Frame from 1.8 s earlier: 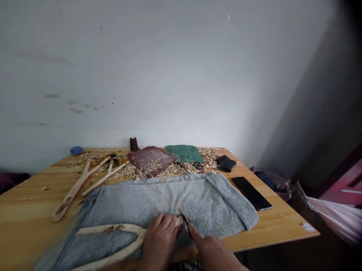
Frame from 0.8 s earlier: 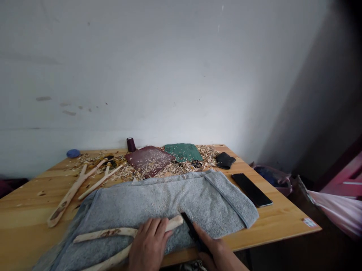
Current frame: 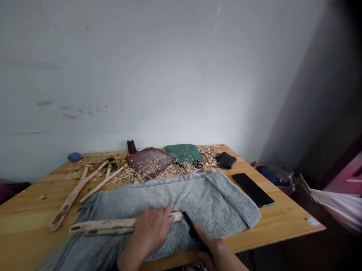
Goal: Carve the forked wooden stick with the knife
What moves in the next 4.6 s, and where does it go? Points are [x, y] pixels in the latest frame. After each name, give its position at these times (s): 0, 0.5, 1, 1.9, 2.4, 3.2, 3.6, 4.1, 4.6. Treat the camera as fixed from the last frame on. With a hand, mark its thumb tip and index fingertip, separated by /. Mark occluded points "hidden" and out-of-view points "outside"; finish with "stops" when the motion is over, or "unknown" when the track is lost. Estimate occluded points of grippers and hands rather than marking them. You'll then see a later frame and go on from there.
large forked wooden stick: [130, 224] [131, 225] [130, 226] [131, 223] [131, 223] [132, 225] [132, 222] [139, 208] [128, 215]
black and blue utility knife: [193, 231] [191, 228] [187, 223] [190, 227] [194, 231] [183, 216] [186, 225] [193, 228] [194, 227]
left hand: [171, 214]/[168, 219] [173, 219]/[170, 220] [172, 219]/[170, 220] [172, 221]/[170, 216] [174, 222]/[169, 218] [174, 219]/[171, 220] [174, 221]/[170, 219] [172, 211]/[170, 209] [169, 208]/[168, 209]
right hand: [206, 259]/[193, 224] [201, 247]/[190, 219] [197, 242]/[188, 214] [198, 246]/[190, 218] [200, 249]/[192, 221] [192, 235]/[184, 212] [200, 249]/[188, 219] [200, 247]/[194, 220] [201, 249]/[194, 219]

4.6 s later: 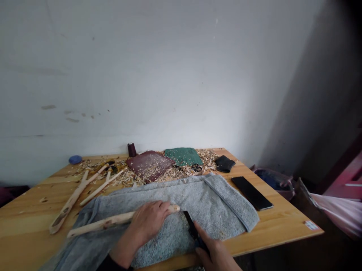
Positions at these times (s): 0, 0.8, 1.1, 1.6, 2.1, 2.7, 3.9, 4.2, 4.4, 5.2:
large forked wooden stick: [128, 218] [126, 236] [127, 238] stops
black and blue utility knife: [193, 230] [186, 229] [185, 230] [186, 229] [182, 225] [187, 230] [181, 226] [178, 218] [175, 214] [189, 232]
left hand: [169, 210]/[168, 211] [167, 219]/[167, 222] [168, 221]/[168, 222] [167, 221]/[168, 220] [166, 222]/[168, 215] [167, 222]/[168, 217] stops
right hand: [200, 252]/[194, 222] [194, 250]/[186, 218] [195, 251]/[185, 220] [195, 251]/[185, 220] [198, 248]/[185, 220] [195, 251]/[187, 221] [200, 252]/[183, 222] [192, 234]/[180, 214] [191, 234]/[179, 213] [197, 253]/[189, 221]

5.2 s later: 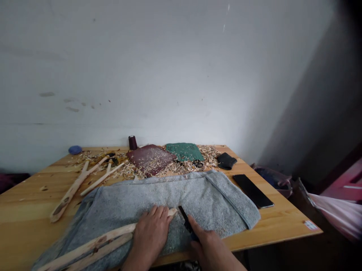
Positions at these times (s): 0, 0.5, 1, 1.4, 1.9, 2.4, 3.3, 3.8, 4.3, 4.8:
large forked wooden stick: [130, 230] [130, 229] [130, 229] [130, 229] [131, 230] [133, 223] stops
black and blue utility knife: [189, 226] [187, 226] [182, 217] [187, 226] [185, 224] [188, 226] [184, 222] [182, 219] [181, 218] [178, 212]
right hand: [197, 247]/[189, 216] [195, 246]/[187, 217] [192, 235]/[183, 212] [196, 246]/[188, 216] [197, 239]/[184, 215] [196, 246]/[188, 217] unknown

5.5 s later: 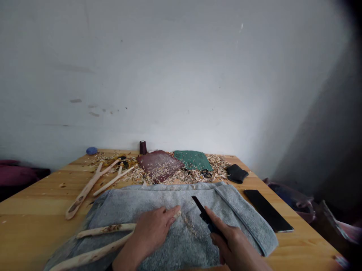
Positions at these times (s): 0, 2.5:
large forked wooden stick: [132, 230] [148, 177]
black and blue utility knife: [206, 217] [205, 168]
left hand: [170, 217]/[179, 208] [156, 136]/[163, 143]
right hand: [214, 236]/[204, 209] [210, 174]/[203, 170]

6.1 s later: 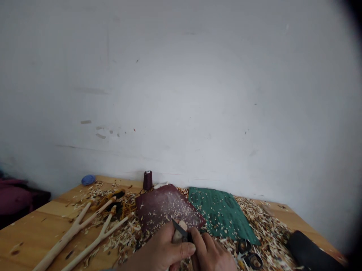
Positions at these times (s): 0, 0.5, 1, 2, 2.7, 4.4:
large forked wooden stick: [180, 233] [181, 234] [182, 238] [181, 234] [181, 236] [185, 245]
left hand: [191, 247]/[186, 244] [194, 241]/[190, 241] [194, 239]/[189, 246] [195, 243]/[192, 242] [196, 243]/[190, 255] [200, 258]/[193, 255]
right hand: [198, 244]/[192, 229] [203, 245]/[193, 231] [204, 247]/[195, 232] [205, 249]/[193, 233] [207, 250]/[195, 234] [204, 256]/[193, 235]

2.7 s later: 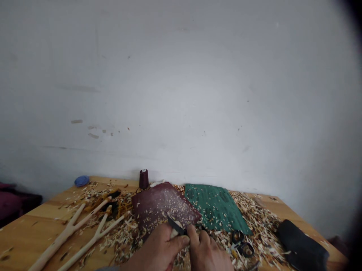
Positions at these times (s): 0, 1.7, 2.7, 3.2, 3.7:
large forked wooden stick: [176, 231] [180, 239] [175, 243] [173, 245] [176, 236]
black and blue utility knife: [182, 231] [187, 230] [192, 230] [195, 225] [186, 232]
left hand: [191, 237]/[184, 249] [194, 251]/[188, 249] [189, 234]/[181, 244] [187, 229]/[182, 236] [188, 243]/[185, 240]
right hand: [202, 243]/[190, 229] [199, 249]/[188, 230] [193, 233]/[188, 224] [195, 229]/[189, 217] [195, 241]/[185, 225]

